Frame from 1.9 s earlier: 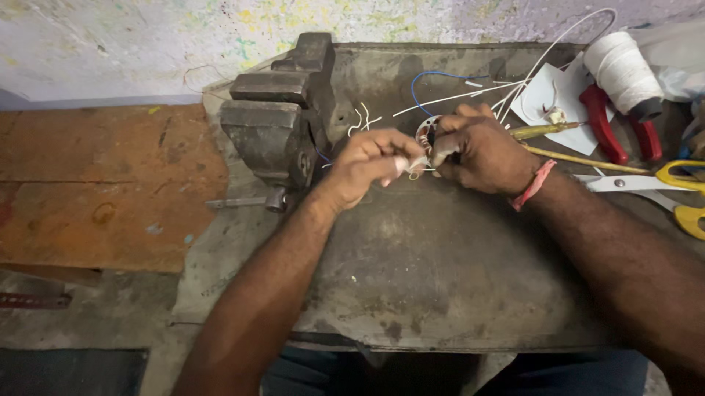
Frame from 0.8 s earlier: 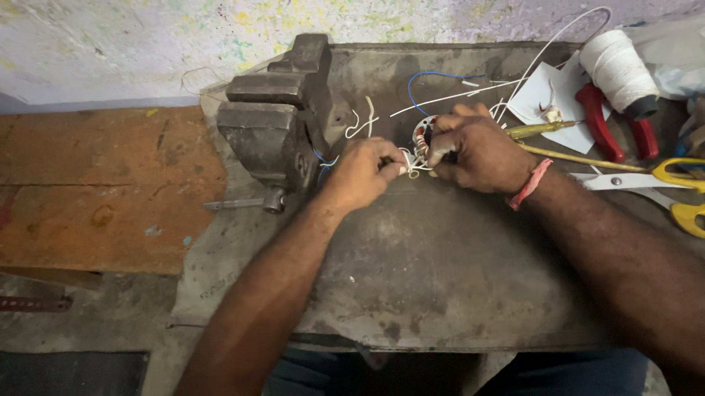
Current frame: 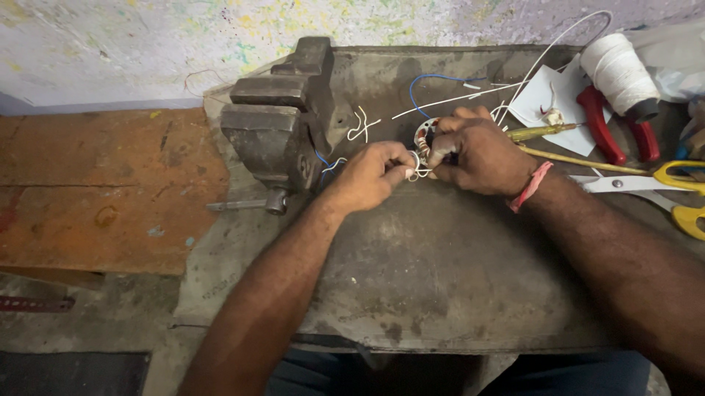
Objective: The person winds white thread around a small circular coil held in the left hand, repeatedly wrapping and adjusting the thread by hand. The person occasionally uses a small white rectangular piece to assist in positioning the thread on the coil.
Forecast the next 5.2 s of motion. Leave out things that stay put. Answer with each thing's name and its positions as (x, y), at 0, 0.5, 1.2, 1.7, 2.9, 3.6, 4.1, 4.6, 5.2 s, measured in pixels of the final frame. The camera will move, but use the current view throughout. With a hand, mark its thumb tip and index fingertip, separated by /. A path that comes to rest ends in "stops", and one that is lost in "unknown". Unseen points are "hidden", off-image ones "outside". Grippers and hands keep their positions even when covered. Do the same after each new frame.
left hand: (409, 172)/(411, 167) (402, 173)/(408, 166) (410, 181)/(416, 172) (408, 176)/(410, 169) (412, 166)/(417, 156) (414, 182)/(436, 157) (423, 193)/(417, 172) (420, 177)/(424, 169) (419, 173)/(423, 164)

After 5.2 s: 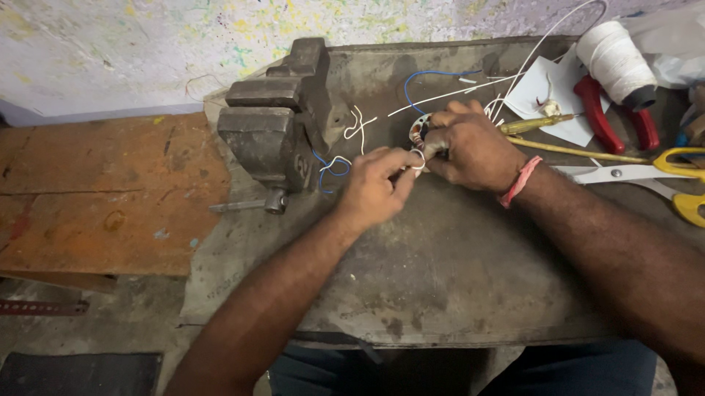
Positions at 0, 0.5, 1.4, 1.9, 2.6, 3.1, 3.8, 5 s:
length of white thread: (420, 162) (421, 169) (425, 174) (425, 174) (429, 184) (430, 186) (420, 194) (417, 186)
left hand: (414, 169)/(417, 161) (412, 186)/(418, 175) (407, 194)/(417, 185) (409, 179)/(408, 171) (396, 163)/(404, 160) (407, 185)/(415, 164) (412, 156)/(428, 146) (423, 152)/(429, 139)
right hand: (429, 170)/(428, 162) (432, 169)/(430, 162) (433, 171)/(432, 165) (434, 169)/(432, 163) (439, 171)/(440, 169) (445, 173)/(440, 167) (441, 172)/(435, 166) (439, 188)/(436, 182)

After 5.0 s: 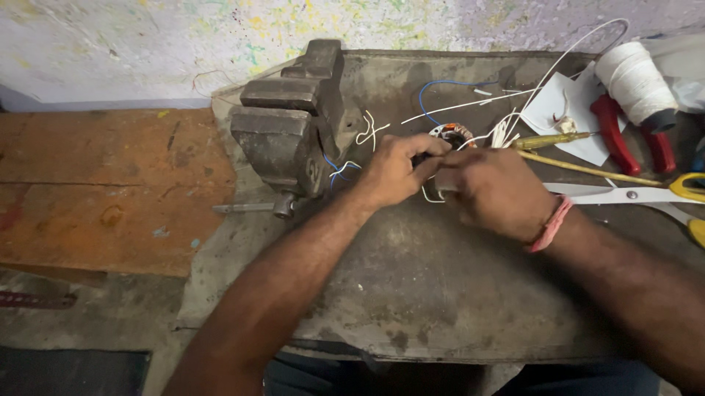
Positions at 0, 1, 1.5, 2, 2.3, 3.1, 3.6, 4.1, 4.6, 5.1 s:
length of white thread: (432, 194) (443, 209) (473, 147) (471, 139) (466, 137) (459, 135) (470, 140) (450, 168) (437, 194) (424, 231)
left hand: (439, 160)/(446, 148) (449, 162)/(443, 154) (448, 162)/(442, 158) (447, 162)/(439, 158) (440, 169)/(444, 153) (445, 164)/(448, 151) (441, 169)/(450, 161) (442, 173)/(448, 161) (444, 176)/(445, 167) (431, 197)/(453, 186)
right hand: (455, 197)/(453, 191) (462, 160)/(459, 149) (503, 126)/(498, 113) (497, 113)/(495, 112) (495, 107)/(490, 123) (457, 117)/(463, 136) (478, 121)/(478, 140) (467, 160)/(467, 179) (415, 226)/(422, 218) (433, 248)/(430, 242)

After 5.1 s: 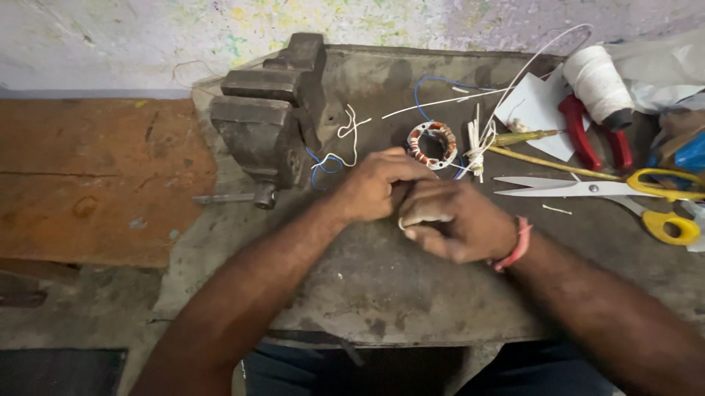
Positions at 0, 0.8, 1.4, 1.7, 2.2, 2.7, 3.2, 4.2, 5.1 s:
length of white thread: (402, 220) (477, 178) (455, 191) (429, 181) (419, 211) (447, 225) (451, 218) (392, 172) (399, 207)
crumpled white and red scrap: (517, 126) (473, 142) (444, 153) (447, 157) (449, 171) (450, 188) (452, 208) stops
left hand: (410, 189)/(430, 177) (418, 203)/(424, 198) (428, 208)/(431, 197) (423, 169)/(417, 194) (422, 196)/(419, 194) (422, 192)/(422, 191) (418, 192)/(412, 194) (360, 132)/(366, 133) (348, 185)/(345, 176)
right hand: (411, 236)/(408, 230) (541, 116)/(521, 103) (481, 134)/(473, 122) (453, 213)/(425, 205) (449, 245)/(425, 237) (430, 203)/(435, 193) (517, 120)/(526, 112) (436, 194)/(430, 188) (447, 207)/(440, 201)

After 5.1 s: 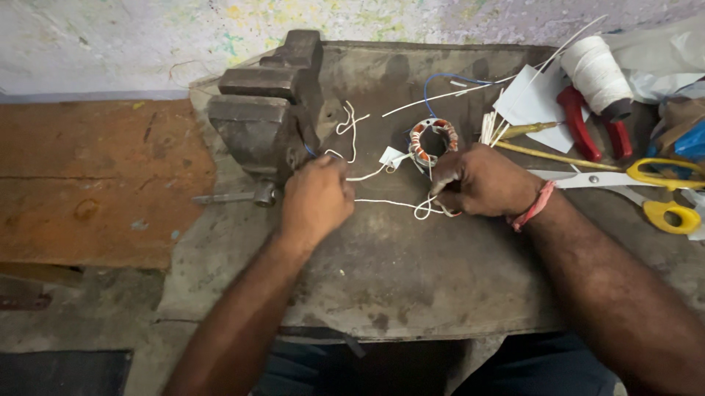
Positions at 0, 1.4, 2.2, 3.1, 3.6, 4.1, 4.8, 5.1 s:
length of white thread: (397, 204) (419, 211) (421, 210) (420, 197) (426, 192) (429, 192) (431, 191) (443, 143)
left hand: (345, 182)/(342, 173) (399, 181)/(391, 174) (408, 169)/(400, 166) (412, 177)/(430, 156) (416, 172)/(426, 164) stops
right hand: (443, 202)/(436, 197) (441, 203)/(435, 197) (441, 202)/(435, 196) (443, 188)/(431, 179) (428, 141)/(425, 120) (432, 133)/(433, 96) (429, 155)/(421, 146) (461, 117)/(455, 83)

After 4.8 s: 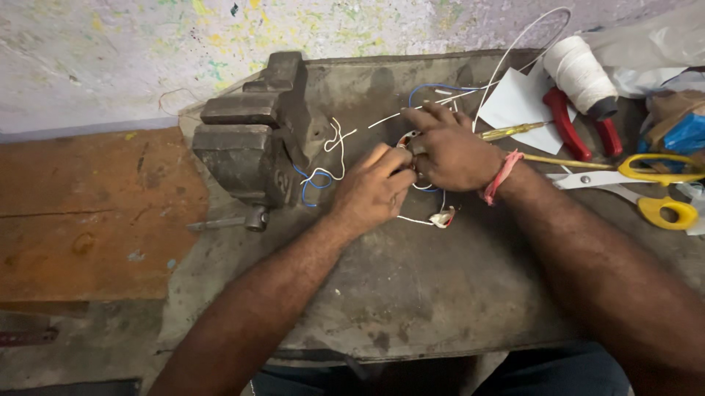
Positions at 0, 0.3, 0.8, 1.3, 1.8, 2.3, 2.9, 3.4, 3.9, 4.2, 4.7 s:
length of white thread: (423, 205) (432, 155) (439, 160) (420, 176) (414, 199) (446, 133) (459, 152) (439, 161) (443, 143) (442, 133) (438, 145)
left hand: (406, 186)/(411, 179) (406, 186)/(412, 178) (406, 183)/(415, 174) (407, 184)/(414, 175) (407, 183)/(414, 176) (411, 183)/(419, 175) (413, 181)/(420, 173) (412, 171)/(418, 152) (420, 171)/(418, 162) (421, 175)/(416, 164) (421, 180)/(418, 162)
right hand: (419, 167)/(410, 159) (447, 127)/(439, 94) (478, 134)/(469, 108) (433, 173)/(427, 164) (433, 165)/(422, 153) (478, 107)/(467, 105) (489, 96)/(486, 111) (459, 163)/(460, 155) (466, 113)/(456, 133) (444, 112)/(453, 137) (433, 127)/(446, 152)

